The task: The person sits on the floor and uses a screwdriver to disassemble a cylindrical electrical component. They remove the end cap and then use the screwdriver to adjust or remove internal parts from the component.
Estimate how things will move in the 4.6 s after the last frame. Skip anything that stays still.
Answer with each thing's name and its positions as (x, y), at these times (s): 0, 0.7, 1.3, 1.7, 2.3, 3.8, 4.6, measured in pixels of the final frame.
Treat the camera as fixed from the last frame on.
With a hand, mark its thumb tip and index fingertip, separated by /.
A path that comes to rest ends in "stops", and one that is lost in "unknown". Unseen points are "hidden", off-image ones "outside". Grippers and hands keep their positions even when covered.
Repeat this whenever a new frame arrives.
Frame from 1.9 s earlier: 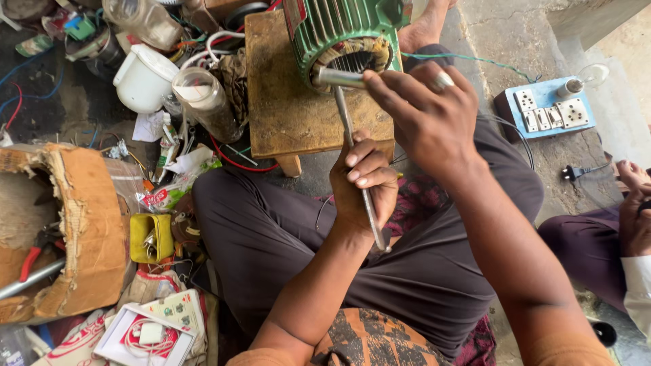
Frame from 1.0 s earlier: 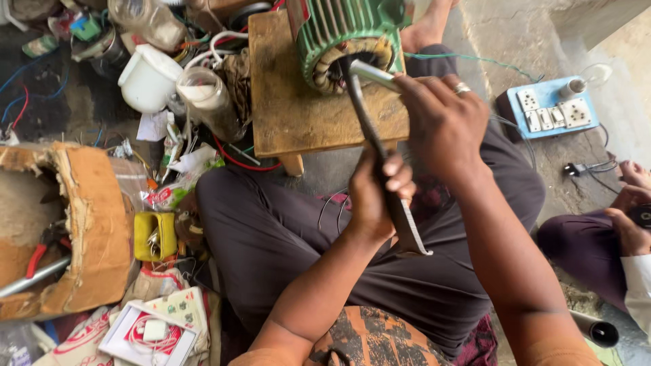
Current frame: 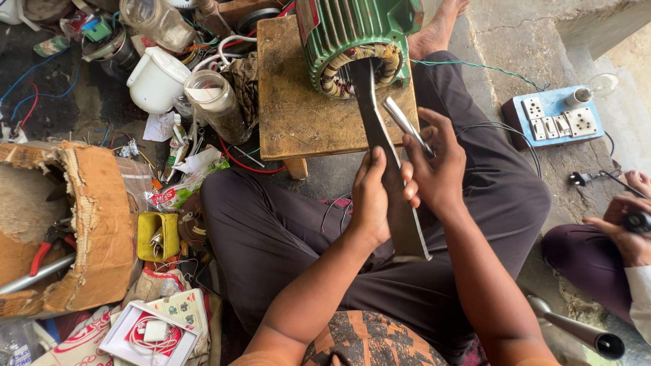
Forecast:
long flat metal bar: (389, 163) (387, 215) (363, 211) (389, 173) (417, 141) (401, 137) (394, 144)
short shiny metal rod: (408, 127) (430, 216) (391, 202) (404, 185) (424, 178) (444, 111) (386, 91)
left hand: (375, 147)/(394, 155) (390, 244)/(388, 243) (367, 216)/(376, 219) (377, 165)/(388, 178) (384, 109)/(395, 123) (376, 107)/(387, 117) (376, 117)/(388, 119)
right hand: (408, 138)/(421, 113) (385, 227)/(387, 217) (388, 209)/(392, 194) (410, 200)/(407, 183) (421, 186)/(421, 170) (452, 125)/(453, 105) (407, 116)/(400, 86)

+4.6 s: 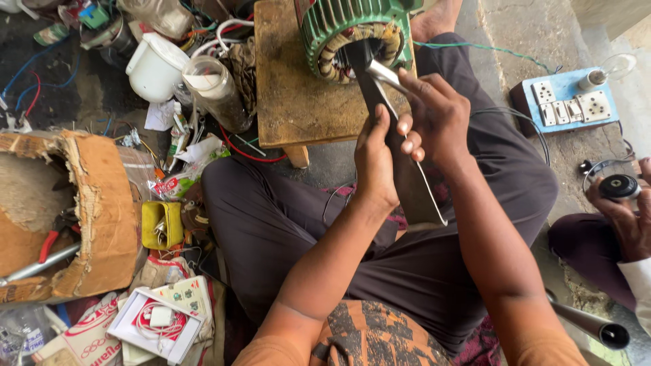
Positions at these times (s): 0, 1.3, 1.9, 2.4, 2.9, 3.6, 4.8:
long flat metal bar: (395, 137) (468, 183) (431, 205) (374, 233) stops
short shiny metal rod: (390, 78) (410, 172) (402, 188) stops
silver and black cylindrical hand blender body with cord: (619, 188) (619, 188) (619, 188) (619, 188) (601, 215) (340, 207) (362, 203)
yellow-handled screwdriver: hidden outside outside outside (650, 236) (447, 235) (456, 251)
left hand: (379, 107)/(392, 108) (399, 198)/(392, 196) (390, 222)/(382, 208) (479, 211)/(473, 197) (522, 246)/(526, 203) (351, 182)/(340, 138) (382, 206)/(368, 160)
right hand: (412, 105)/(405, 72) (420, 184)/(424, 163) outside outside/(621, 164) (604, 220)/(627, 187) (433, 223)/(426, 212) (443, 241)/(447, 234)

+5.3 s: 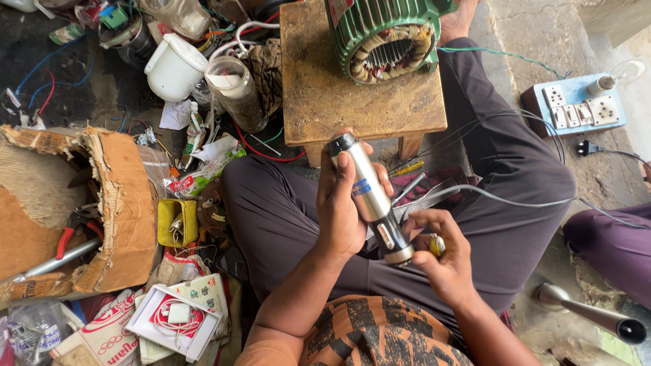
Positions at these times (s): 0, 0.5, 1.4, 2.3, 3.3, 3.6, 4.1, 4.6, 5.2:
silver and black cylindrical hand blender body with cord: (370, 198) (370, 198) (360, 205) (373, 212) (397, 213) (393, 243) (391, 250) (395, 237) (394, 233)
yellow-handled screwdriver: (435, 245) (439, 257) (421, 258) (414, 237) (413, 250) (423, 262) (421, 268) (425, 262) (472, 248)
left hand: (340, 156)/(356, 140) (319, 157)/(350, 160) (325, 159)/(332, 170) (390, 196)/(370, 191) (417, 220)/(406, 191) (388, 231)/(394, 238) (409, 244)/(405, 254) (400, 253)/(412, 227) (432, 242)/(411, 222)
right hand: (414, 256)/(411, 225) (392, 246)/(414, 212) (386, 240)/(404, 205) (395, 227)/(409, 198) (389, 245)/(398, 226) (395, 279)/(392, 256) (390, 273)/(395, 243) (390, 277)/(393, 236) (423, 254)/(436, 223)

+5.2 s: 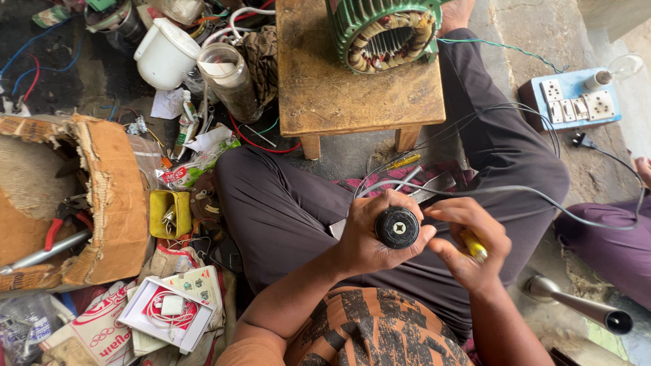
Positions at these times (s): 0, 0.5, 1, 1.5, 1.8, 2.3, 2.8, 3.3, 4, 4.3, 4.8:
silver and black cylindrical hand blender body with cord: (393, 226) (398, 232) (397, 220) (405, 218) (408, 218) (406, 223) (405, 226) (359, 198) (393, 208) (393, 213) (396, 213)
yellow-handled screwdriver: (471, 242) (464, 301) (463, 280) (478, 242) (479, 241) (478, 242) (477, 249) (395, 246) hidden hidden hidden
left hand: (432, 235)/(411, 214) (432, 228)/(417, 210) (430, 221)/(414, 196) (432, 218)/(410, 187) (434, 214)/(411, 189) (428, 215)/(410, 194) (444, 232)/(414, 201) (388, 178)/(375, 170) (419, 198)/(406, 189) (418, 199)/(410, 188) (427, 203)/(415, 193)
right hand: (421, 246)/(435, 216) (419, 245)/(426, 245) (427, 228)/(429, 224) (430, 226)/(440, 197) (434, 229)/(438, 196) (430, 236)/(436, 201) (420, 252)/(433, 209) (395, 247)/(403, 234) (411, 178)/(426, 193) (419, 185)/(435, 199) (421, 183)/(436, 198)

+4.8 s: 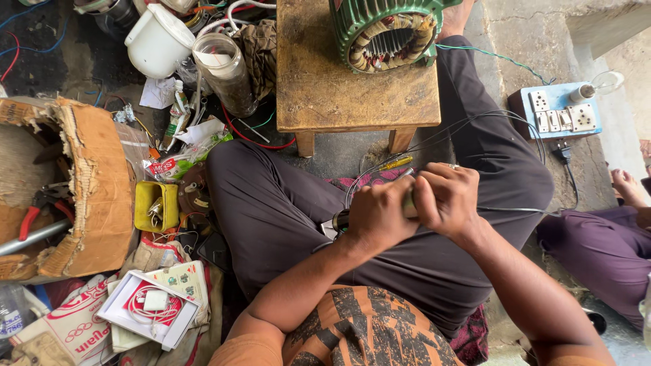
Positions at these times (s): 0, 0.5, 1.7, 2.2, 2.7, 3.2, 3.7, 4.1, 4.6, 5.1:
silver and black cylindrical hand blender body with cord: (392, 210) (399, 232) (420, 263) (405, 269) (384, 185) (375, 182) (379, 192) (374, 183) (368, 176) (374, 170)
left hand: (422, 201)/(410, 191) (420, 256)/(429, 237) (415, 277)/(429, 253) (394, 287)/(415, 272) (382, 170)/(398, 172) (335, 144)/(372, 147) (354, 145)/(377, 160) (350, 149)/(365, 155) (342, 165)/(362, 157) (356, 173)/(366, 163)
right hand: (418, 181)/(431, 196) (424, 258)/(388, 229) (402, 292)/(414, 282) (396, 304)/(405, 297) (424, 219)/(417, 163) (398, 242)/(434, 207) (383, 243)/(419, 210) (401, 229)/(434, 189) (415, 222)/(446, 172) (448, 191)/(469, 151)

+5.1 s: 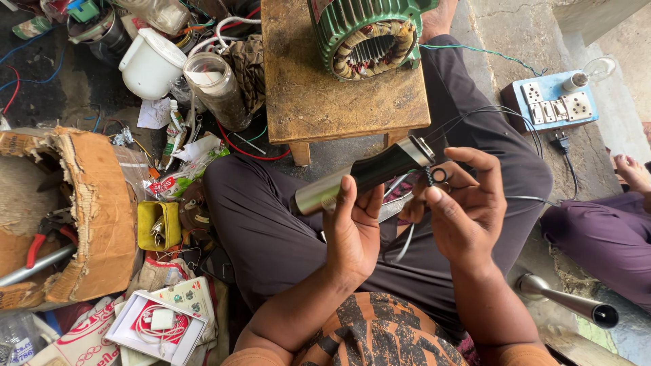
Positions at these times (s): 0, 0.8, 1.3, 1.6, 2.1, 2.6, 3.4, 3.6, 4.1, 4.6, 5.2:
silver and black cylindrical hand blender body with cord: (361, 176) (404, 210) (399, 217) (383, 208) (377, 206) (379, 209) (353, 195) (361, 200) (366, 200) (368, 208) (375, 209)
yellow-handled screwdriver: (377, 232) (377, 232) (377, 232) (377, 232) (377, 232) (377, 232) (368, 224) (379, 218) (418, 197) (411, 218) (408, 217)
left hand: (344, 180)/(354, 170) (370, 265)/(398, 187) (411, 242)/(399, 195) (391, 217)/(379, 181) (384, 210)/(373, 183) (380, 210)/(376, 186) (366, 210)/(357, 195) (382, 216)/(355, 190) (386, 209)/(361, 169) (383, 216)/(374, 183) (382, 217)/(381, 186)
right hand: (434, 192)/(451, 152) (469, 189)/(468, 169) (453, 215)/(447, 192) (433, 216)/(445, 182) (424, 212)/(438, 194) (423, 225)/(473, 214) (372, 236)/(369, 210) (371, 231)/(358, 219) (422, 211)/(421, 195) (429, 233)/(418, 215) (439, 242)/(412, 218)

